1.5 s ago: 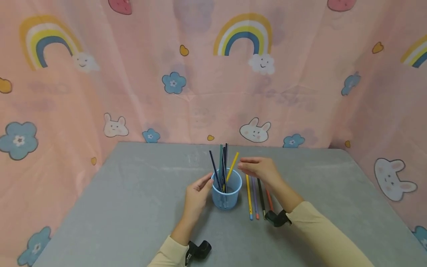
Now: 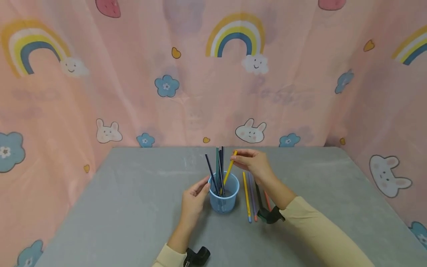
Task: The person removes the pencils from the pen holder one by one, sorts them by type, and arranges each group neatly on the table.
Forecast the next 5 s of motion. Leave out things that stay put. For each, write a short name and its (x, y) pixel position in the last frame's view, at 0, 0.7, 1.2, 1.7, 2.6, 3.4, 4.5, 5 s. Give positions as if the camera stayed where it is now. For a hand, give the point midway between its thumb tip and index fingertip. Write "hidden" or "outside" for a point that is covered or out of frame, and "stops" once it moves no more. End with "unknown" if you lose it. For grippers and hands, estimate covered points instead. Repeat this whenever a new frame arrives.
yellow pencil with blue eraser: (229, 171) (236, 164) (240, 158) (251, 152) (275, 171) (274, 187) (273, 195) (272, 195)
right hand: (240, 154) (247, 141) (253, 132) (265, 126) (280, 144) (273, 160) (273, 171) (271, 172)

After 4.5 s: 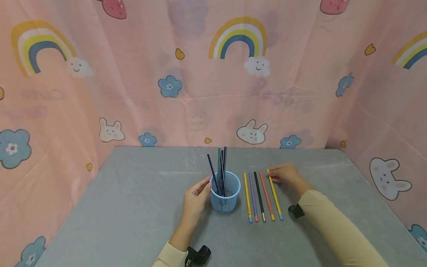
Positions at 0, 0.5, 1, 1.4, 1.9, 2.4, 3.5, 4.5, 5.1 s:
left hand: (217, 179) (217, 179) (217, 179) (217, 179) (217, 180) (217, 180) (218, 179) (218, 164) (218, 161)
right hand: (273, 172) (272, 173) (275, 170) (271, 168) (258, 172) (248, 176) (244, 181) stops

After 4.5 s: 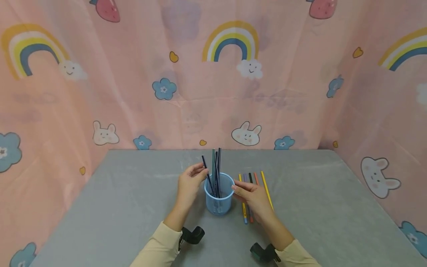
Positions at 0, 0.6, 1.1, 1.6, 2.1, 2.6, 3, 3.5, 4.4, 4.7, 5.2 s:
dark blue striped pencil: (208, 177) (207, 173) (204, 164) (194, 158) (193, 169) (193, 180) (193, 190) (192, 196) (193, 197) (196, 204) (196, 204)
left hand: (212, 166) (212, 162) (206, 146) (196, 139) (198, 149) (200, 160) (201, 171) (200, 178) (201, 182) (204, 172) (215, 164)

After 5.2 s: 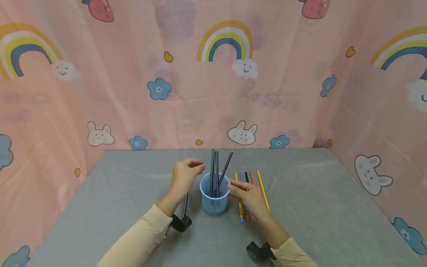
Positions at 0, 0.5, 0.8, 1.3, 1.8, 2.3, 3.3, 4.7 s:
green striped pencil: (212, 172) (212, 172) (213, 173) (212, 173) (208, 166) (201, 157) (184, 177) (178, 195)
left hand: (211, 164) (217, 162) (219, 162) (220, 162) (215, 152) (207, 142) (192, 158) (188, 179)

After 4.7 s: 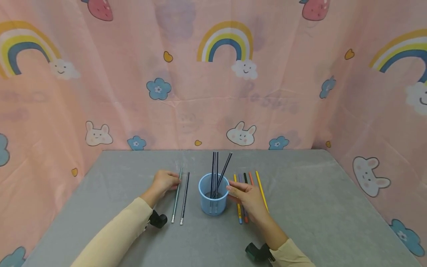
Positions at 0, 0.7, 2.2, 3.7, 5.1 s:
dark blue striped pencil: (213, 175) (213, 175) (213, 176) (209, 165) (173, 179)
left hand: (187, 179) (186, 181) (218, 162) (213, 145) (183, 157)

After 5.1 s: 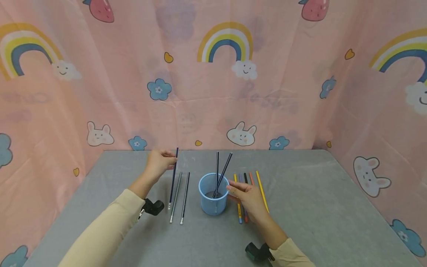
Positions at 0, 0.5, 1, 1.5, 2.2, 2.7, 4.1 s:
dark blue striped pencil: (173, 179) (167, 190) (167, 194) (167, 196) (172, 184) stops
dark blue striped pencil: (218, 175) (218, 175) (218, 175) (218, 175) (218, 175) (217, 175) (198, 156)
left hand: (183, 157) (179, 170) (178, 177) (179, 179) (214, 161) (224, 161) (201, 137)

